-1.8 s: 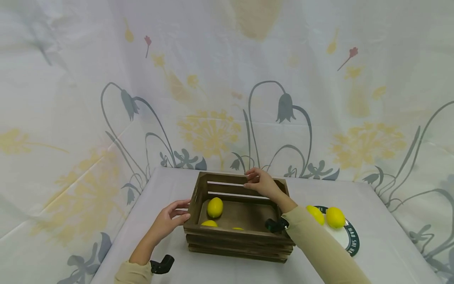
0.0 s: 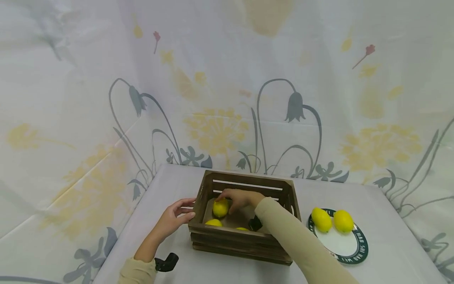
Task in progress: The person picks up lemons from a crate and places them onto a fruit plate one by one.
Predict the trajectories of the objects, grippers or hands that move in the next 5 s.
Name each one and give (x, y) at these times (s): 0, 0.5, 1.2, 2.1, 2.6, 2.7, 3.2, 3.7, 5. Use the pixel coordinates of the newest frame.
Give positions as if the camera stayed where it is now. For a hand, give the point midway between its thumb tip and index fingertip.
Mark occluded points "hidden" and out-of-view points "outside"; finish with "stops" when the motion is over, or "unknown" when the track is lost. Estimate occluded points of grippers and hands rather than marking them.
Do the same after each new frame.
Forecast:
yellow lemon: (221, 207) (239, 218) (238, 205) (249, 180) (265, 180) (268, 181) (281, 190) (294, 194) (321, 210)
right hand: (226, 206) (238, 217) (239, 204) (248, 178) (263, 178) (266, 179) (280, 187) (293, 192) (319, 205)

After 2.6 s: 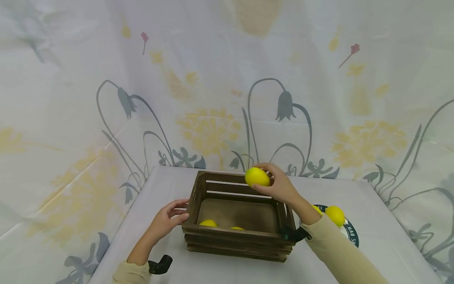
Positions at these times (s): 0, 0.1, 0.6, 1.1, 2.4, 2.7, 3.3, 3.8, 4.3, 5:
yellow lemon: (258, 178) (260, 179) (273, 188) (286, 192) (312, 206) (319, 210) (329, 218) (338, 227) (341, 232) (337, 229)
right hand: (255, 177) (258, 178) (272, 185) (285, 190) (311, 202) (317, 205) (327, 215) (336, 224) (338, 229) (343, 222)

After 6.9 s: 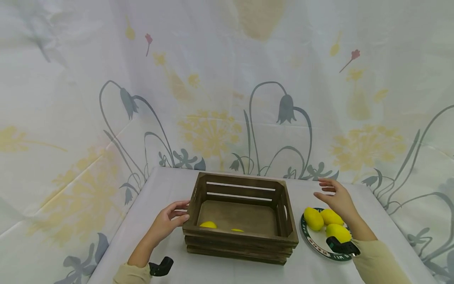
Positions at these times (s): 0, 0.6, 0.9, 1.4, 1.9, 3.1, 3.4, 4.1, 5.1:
yellow lemon: (238, 230) (238, 230) (238, 230) (238, 230) (238, 230) (238, 230) (238, 230) (222, 218) (232, 219)
right hand: (318, 185) (305, 178) (295, 174) (278, 170) (260, 170) (230, 211) (231, 222) (227, 219) (211, 213)

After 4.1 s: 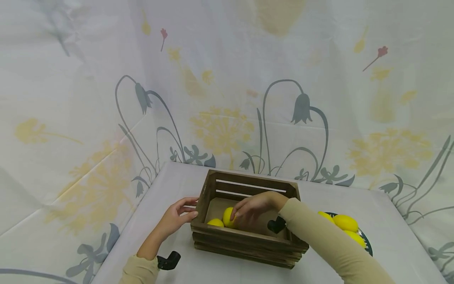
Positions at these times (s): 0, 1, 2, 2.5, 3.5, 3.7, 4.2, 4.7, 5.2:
yellow lemon: (231, 217) (241, 219) (247, 211) (243, 209) (237, 214) (237, 208) (237, 188) (249, 181) (264, 180)
yellow lemon: (216, 224) (213, 216) (222, 208) stops
right hand: (235, 218) (219, 211) (230, 207) (245, 206) (237, 213) (237, 207) (239, 189) (251, 182) (267, 181)

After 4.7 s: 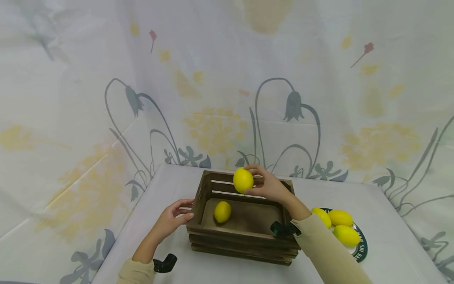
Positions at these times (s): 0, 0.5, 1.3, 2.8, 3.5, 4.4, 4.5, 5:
yellow lemon: (243, 181) (259, 180) (288, 188) (325, 210) (329, 220) (326, 235) stops
right hand: (246, 181) (261, 179) (289, 187) (325, 206) (328, 217) (327, 231) stops

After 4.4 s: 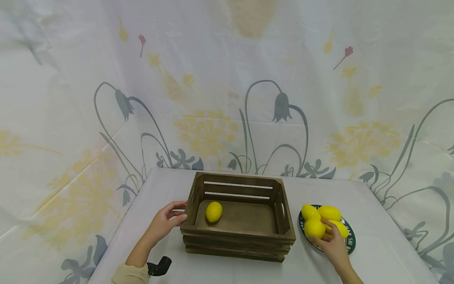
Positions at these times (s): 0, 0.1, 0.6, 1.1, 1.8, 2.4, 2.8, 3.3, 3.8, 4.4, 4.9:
right hand: (317, 226) (316, 227) (315, 227) (320, 228) (326, 218) (323, 205) (319, 197) (312, 188) (302, 179) (287, 169) (273, 168)

